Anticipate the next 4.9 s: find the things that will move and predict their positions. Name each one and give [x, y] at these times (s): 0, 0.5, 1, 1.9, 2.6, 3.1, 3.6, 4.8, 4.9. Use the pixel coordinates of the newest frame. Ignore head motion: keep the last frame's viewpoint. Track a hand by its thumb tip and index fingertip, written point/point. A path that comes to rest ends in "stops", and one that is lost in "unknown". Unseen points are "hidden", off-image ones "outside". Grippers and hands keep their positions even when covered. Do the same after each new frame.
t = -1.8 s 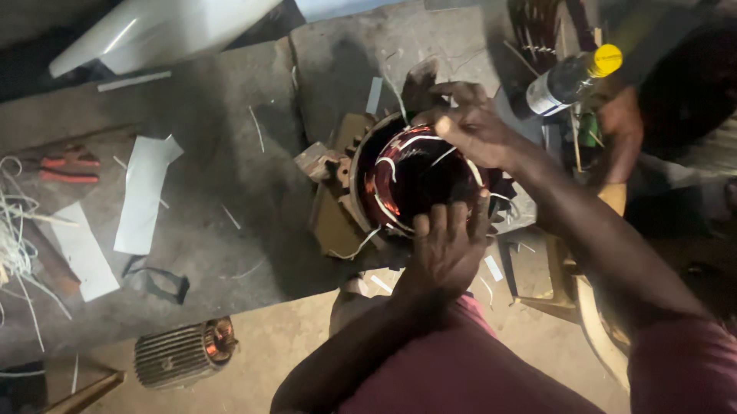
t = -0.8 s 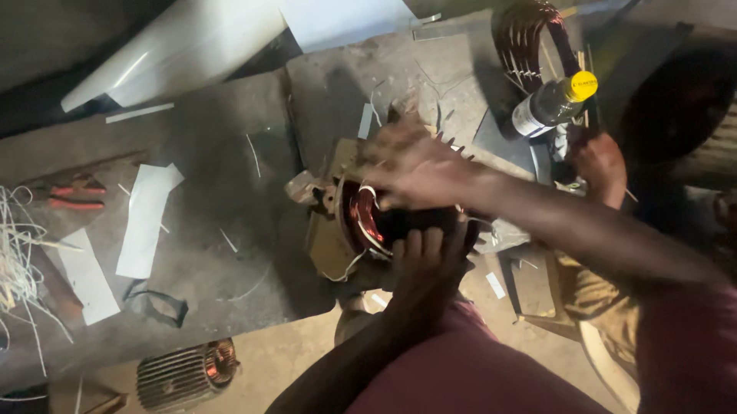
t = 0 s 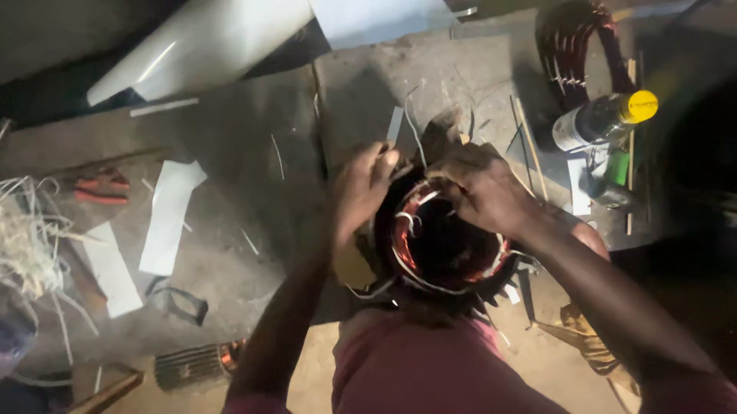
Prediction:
left hand: [399, 155]/[395, 149] [427, 139]/[429, 142] [404, 103]/[406, 108] [425, 108]/[435, 123] [420, 102]/[430, 103] [429, 105]/[438, 110] [424, 116]/[419, 117] [290, 187]/[292, 174] [266, 231]/[267, 221]
right hand: [452, 187]/[432, 171] [434, 147]/[429, 138] [400, 66]/[423, 71] [431, 80]/[442, 79] [433, 102]/[430, 98] [422, 81]/[421, 103] [420, 135]/[445, 144] [571, 252]/[580, 257] [560, 308]/[568, 310]

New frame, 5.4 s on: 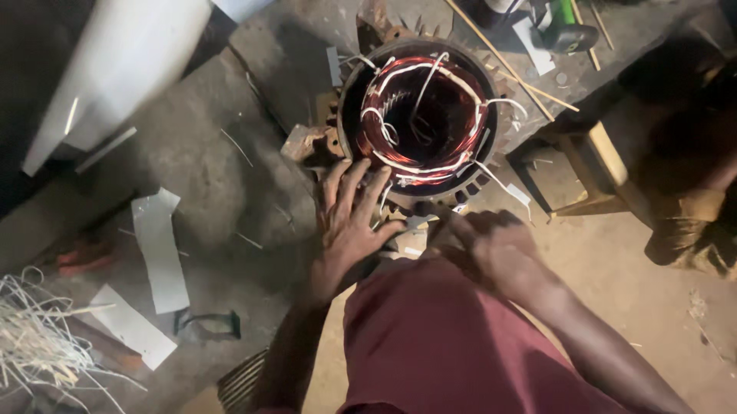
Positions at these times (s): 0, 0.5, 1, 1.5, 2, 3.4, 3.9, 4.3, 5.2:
left hand: [392, 219]/[384, 174] [381, 208]/[387, 183] [386, 216]/[386, 190] [388, 217]/[379, 194] [393, 213]/[382, 190] [389, 211]/[393, 191] [404, 215]/[388, 194] [384, 211]/[386, 198] [404, 215]/[389, 189]
right hand: [446, 250]/[451, 212] [410, 229]/[411, 178] [445, 232]/[439, 181] [475, 186]/[477, 132] [462, 65]/[457, 70] [418, 227]/[405, 184] [480, 206]/[464, 165] [486, 150]/[487, 130] [472, 150]/[471, 121]

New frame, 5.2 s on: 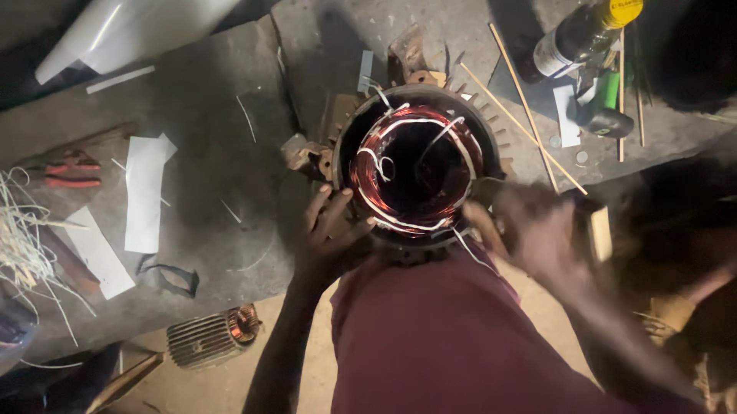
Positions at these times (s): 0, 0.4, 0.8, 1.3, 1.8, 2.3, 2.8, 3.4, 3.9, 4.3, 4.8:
finned motor stator with copper windings and white leads: [415, 168] [415, 168] [415, 168] [415, 168] [415, 168] [415, 168] [415, 168] [412, 166] [412, 173] [385, 164] [383, 156]
left hand: [378, 247]/[370, 221] [375, 248]/[368, 221] [442, 241]/[437, 203] [474, 216]/[460, 190] [483, 213]/[468, 203] [501, 222]/[486, 211] [495, 218]/[461, 179] [370, 199]/[338, 173] [286, 107]/[293, 101] unknown
right hand: [459, 214]/[468, 186] [465, 237]/[472, 196] [495, 194]/[488, 166] [499, 132]/[479, 120] [424, 102]/[400, 89] [372, 145]/[351, 127] [465, 91]/[461, 57] [445, 126]/[432, 87] [464, 142]/[466, 101] [442, 218]/[474, 205] [429, 198]/[461, 190]

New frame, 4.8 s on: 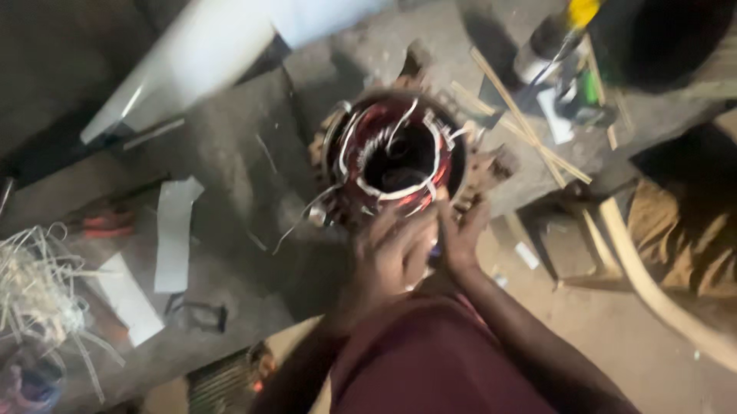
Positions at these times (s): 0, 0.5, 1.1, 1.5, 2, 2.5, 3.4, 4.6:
finned motor stator with copper windings and white leads: [396, 156] [393, 156] [393, 156] [393, 156] [393, 156] [394, 155] [404, 141] [405, 140]
left hand: [436, 224]/[435, 199] [444, 244]/[430, 200] [437, 231]/[427, 198] [449, 235]/[428, 200] [450, 238]/[428, 201] [449, 228]/[426, 213] [381, 194]/[342, 168] [441, 203]/[419, 181]
right hand: [443, 198]/[471, 189] [434, 190]/[460, 186] [449, 199]/[462, 177] [495, 147]/[495, 122] [465, 170]/[443, 132] [403, 65]/[401, 54] [512, 129]/[515, 116] [497, 198]/[499, 171]

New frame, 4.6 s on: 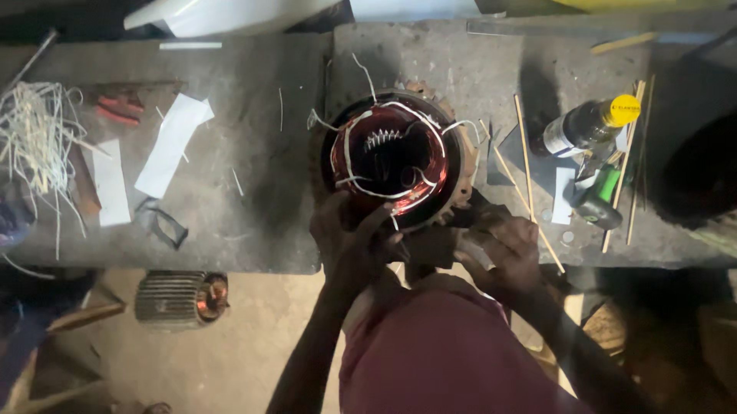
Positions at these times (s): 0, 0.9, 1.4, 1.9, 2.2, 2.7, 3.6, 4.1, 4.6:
left hand: [400, 236]/[387, 207] [406, 253]/[398, 220] [409, 256]/[397, 226] [410, 247]/[401, 215] [392, 233]/[382, 204] [412, 63]/[422, 78] [427, 69]/[443, 39] [429, 82]/[445, 67] [398, 102]/[401, 98]
right hand: [456, 254]/[467, 232] [442, 220]/[469, 169] [448, 112]/[455, 104] [360, 91]/[383, 88] [425, 28]/outside outside [434, 116]/[445, 124] [422, 71]/[440, 48] [411, 89]/[420, 70]

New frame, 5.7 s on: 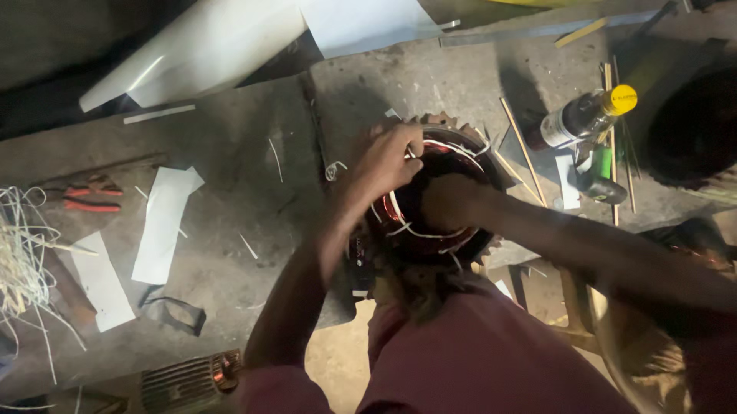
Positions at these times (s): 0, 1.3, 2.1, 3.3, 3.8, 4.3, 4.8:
finned motor stator with copper windings and white leads: [431, 195] [431, 195] [431, 195] [431, 195] [431, 195] [430, 198] [450, 194]
left hand: [420, 162]/[416, 148] [428, 124]/[428, 124] [367, 176]/[360, 155] [346, 281]/[352, 279] [321, 261]/[331, 264] [326, 215]/[335, 216] [333, 129]/[341, 118]
right hand: [437, 217]/[441, 214] [431, 210]/[428, 209] [515, 183]/[486, 164] [502, 240]/[494, 243] [597, 243]/[563, 243] [561, 178]/[532, 187] [534, 207]/[518, 210]

